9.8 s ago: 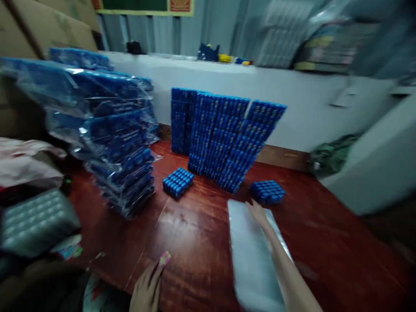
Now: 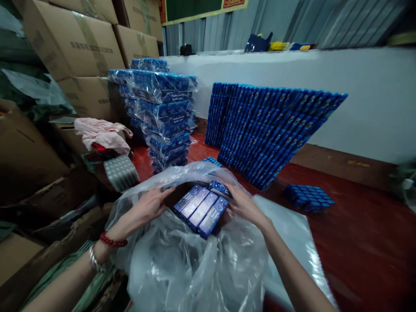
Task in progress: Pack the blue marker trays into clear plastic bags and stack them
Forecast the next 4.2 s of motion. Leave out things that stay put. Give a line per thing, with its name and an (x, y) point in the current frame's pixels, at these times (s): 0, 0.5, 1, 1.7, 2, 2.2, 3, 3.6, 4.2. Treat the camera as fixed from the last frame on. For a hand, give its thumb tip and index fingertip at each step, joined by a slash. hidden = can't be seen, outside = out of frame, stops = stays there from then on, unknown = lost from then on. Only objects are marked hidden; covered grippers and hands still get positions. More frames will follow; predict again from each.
large translucent plastic sack: (192, 251) (186, 248) (170, 242) (170, 254) (162, 237) (163, 237) (165, 236) (166, 237) hidden
blue cardboard display box: (221, 189) (254, 211) (244, 222) (223, 222) (203, 201) (197, 205) (188, 197) stops
row of nested blue display boxes: (200, 209) (200, 209) (200, 209) (200, 209) (200, 209) (178, 202) (179, 204) (187, 208) (187, 209)
left hand: (162, 203)/(174, 188) (166, 197)/(159, 191) (178, 234)/(183, 229) (157, 230)/(158, 229) (145, 187)/(151, 184) (148, 182)/(143, 174) (133, 193)/(129, 197) (124, 181)/(123, 178) unknown
right hand: (230, 199)/(221, 184) (257, 217)/(260, 193) (247, 210)/(259, 196) (232, 213)/(248, 205) (202, 195)/(213, 186) (196, 199)/(207, 190) (159, 193)/(145, 182) (168, 204)/(151, 187) (167, 204)/(153, 191)

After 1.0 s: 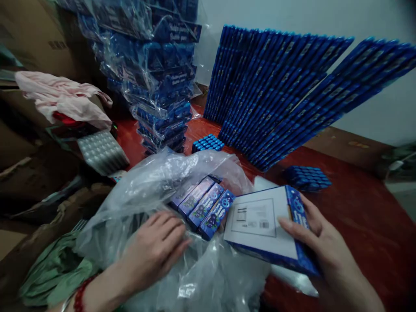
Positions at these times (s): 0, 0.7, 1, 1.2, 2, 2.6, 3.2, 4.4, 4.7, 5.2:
large translucent plastic sack: (176, 247) (174, 249) (166, 246) (165, 239) (167, 232) (168, 231) hidden (167, 234) (168, 233) (174, 233)
blue cardboard display box: (270, 225) (239, 221) (217, 199) (206, 201) (213, 217) stops
row of nested blue display boxes: (202, 205) (202, 205) (202, 205) (180, 192) (181, 196) (192, 202) (192, 204) (186, 202) (190, 207) (195, 207)
left hand: (185, 238)/(189, 228) (157, 226)/(157, 222) (135, 184)/(144, 176) (140, 173)/(132, 160) (120, 185)/(116, 190) (107, 169)/(104, 164) unknown
right hand: (277, 213)/(283, 189) (251, 211)/(263, 196) (211, 186)/(221, 173) (202, 189)/(212, 176) (155, 183)/(136, 170) (168, 197)/(145, 177) (167, 197)/(147, 181) (159, 187)/(134, 178) (174, 189)/(140, 178) (174, 197)/(137, 183)

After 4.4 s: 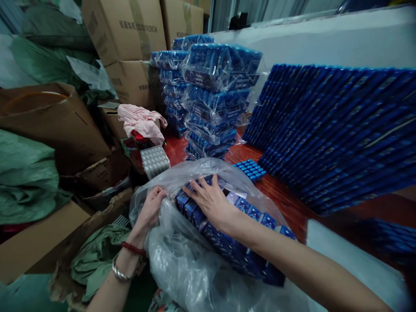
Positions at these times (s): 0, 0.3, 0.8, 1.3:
row of nested blue display boxes: (229, 227) (233, 234) (239, 236) (234, 235)
left hand: (168, 191)/(162, 195) (167, 187)/(165, 193) (175, 190)/(174, 191) unknown
right hand: (202, 204)/(182, 190) (215, 209)/(187, 192) (216, 219)/(185, 196) (214, 221)/(187, 193)

